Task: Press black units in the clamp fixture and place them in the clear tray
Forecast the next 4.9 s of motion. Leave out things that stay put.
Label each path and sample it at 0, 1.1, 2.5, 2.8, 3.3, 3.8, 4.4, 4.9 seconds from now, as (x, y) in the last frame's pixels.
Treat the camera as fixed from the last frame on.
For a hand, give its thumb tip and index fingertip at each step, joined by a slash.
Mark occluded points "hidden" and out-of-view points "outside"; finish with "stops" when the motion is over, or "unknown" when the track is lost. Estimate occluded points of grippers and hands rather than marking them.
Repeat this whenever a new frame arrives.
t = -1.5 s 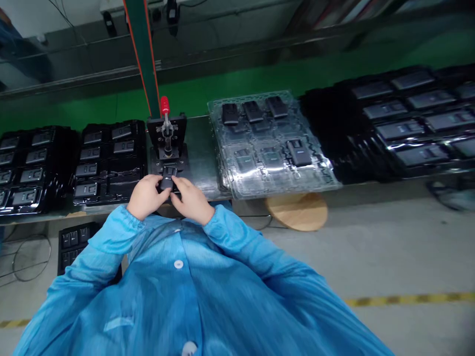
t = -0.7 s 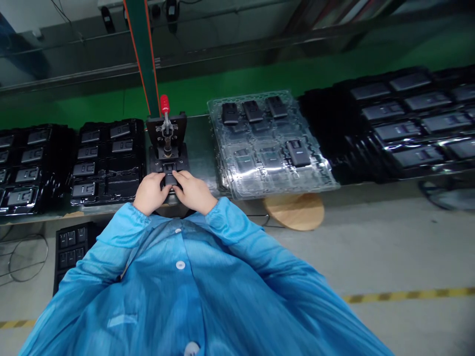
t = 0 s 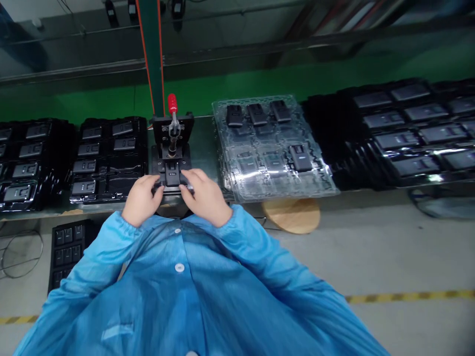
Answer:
black rectangular unit: (172, 175) (174, 173) (174, 173) (174, 173) (174, 172) (187, 188) (211, 194) (236, 204)
red-handled clamp lever: (172, 102) (167, 120) (178, 93) (174, 104) stops
left hand: (162, 188)/(162, 178) (118, 207)/(118, 200) unknown
right hand: (183, 184)/(180, 171) (156, 101)/(167, 129) (164, 95)/(163, 104) (172, 88)/(178, 103) (200, 182)/(199, 190) (187, 183)/(187, 176) (209, 189)/(210, 182) (236, 196)/(238, 189)

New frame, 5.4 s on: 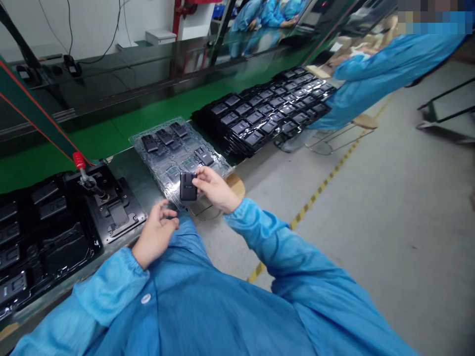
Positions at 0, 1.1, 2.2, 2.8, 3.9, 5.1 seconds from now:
black rectangular unit: (189, 187) (193, 170) stops
black rectangular unit: (53, 208) (53, 208) (48, 204) (111, 221) (117, 214) (118, 215)
left hand: (180, 220)/(171, 204) (47, 252)/(40, 236) (51, 215)/(49, 202) (117, 226)/(108, 218) (126, 214)/(116, 218) (127, 224)/(115, 217)
right hand: (191, 182)/(194, 176) (199, 196)/(196, 198) (167, 251)/(165, 255) (131, 263)/(129, 268) (141, 253)/(141, 257) (167, 244)/(168, 251)

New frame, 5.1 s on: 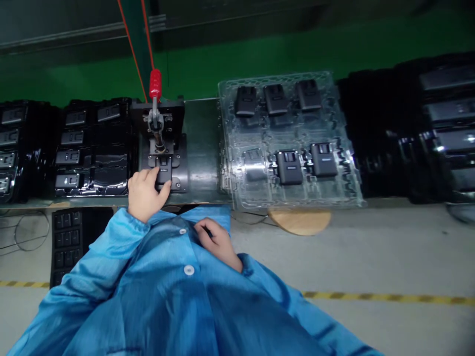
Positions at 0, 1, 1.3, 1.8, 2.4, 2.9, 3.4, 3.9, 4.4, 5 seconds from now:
red-handled clamp lever: (155, 84) (155, 84) (155, 84) (152, 84) (148, 108) hidden hidden hidden hidden (152, 82)
left hand: (168, 182)/(159, 169) (164, 209)/(167, 186) (153, 224)/(159, 213) (117, 255)/(122, 252) (116, 231)/(122, 228) (144, 186)/(153, 161) (155, 183)/(165, 173) (156, 186)/(165, 176) (120, 172)/(132, 147) (159, 170)/(157, 164)
right hand: (198, 226)/(196, 232) (181, 235)/(178, 241) (183, 201)/(177, 204) (151, 85)/(159, 101) (129, 77)/(136, 95) (126, 168)/(135, 173) (124, 184)/(126, 175) (129, 181)/(132, 173) (124, 156)/(124, 156) (177, 93)/(176, 106)

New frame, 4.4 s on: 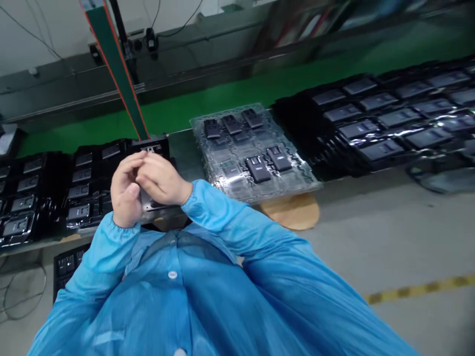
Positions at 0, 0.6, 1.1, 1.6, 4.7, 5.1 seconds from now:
black rectangular unit: hidden (161, 188) (161, 192) (165, 219) (228, 169) (228, 169)
left hand: (136, 183)/(141, 168) (158, 190)/(156, 186) (159, 190)/(156, 185) (164, 216)/(158, 205) (166, 235)/(166, 235) (170, 234)/(175, 229)
right hand: (137, 173)/(134, 176) (164, 133)/(165, 140) (186, 213)/(185, 218) (171, 209)/(172, 205) (255, 186)/(251, 196) (259, 189)/(248, 200)

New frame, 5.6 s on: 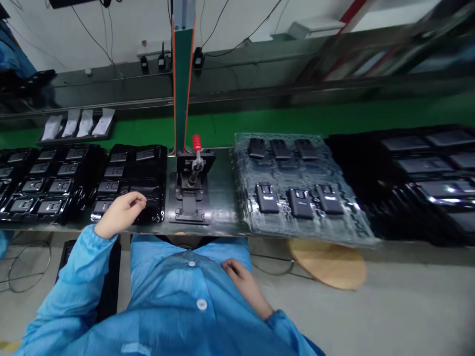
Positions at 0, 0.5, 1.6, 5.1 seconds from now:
left hand: (145, 203)/(146, 205) (171, 186)/(161, 202) (153, 195)/(147, 211) unknown
right hand: (222, 263)/(224, 269) (216, 261)/(222, 263) (219, 232)/(215, 238) unknown

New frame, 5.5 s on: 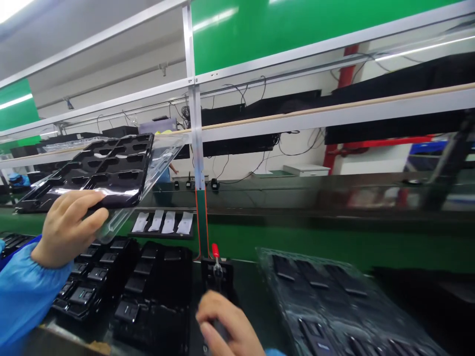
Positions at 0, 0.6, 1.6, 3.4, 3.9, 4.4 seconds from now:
empty black plastic tray: (93, 173) (86, 248) (92, 166) hidden hidden hidden
empty clear plastic tray: (141, 178) (163, 232) (261, 296) hidden outside (362, 354)
left hand: (100, 219)/(110, 220) (55, 333)/outside (89, 199)/(86, 194) unknown
right hand: (196, 315)/(192, 315) (160, 249)/(156, 236) (371, 330)/(342, 292) unknown

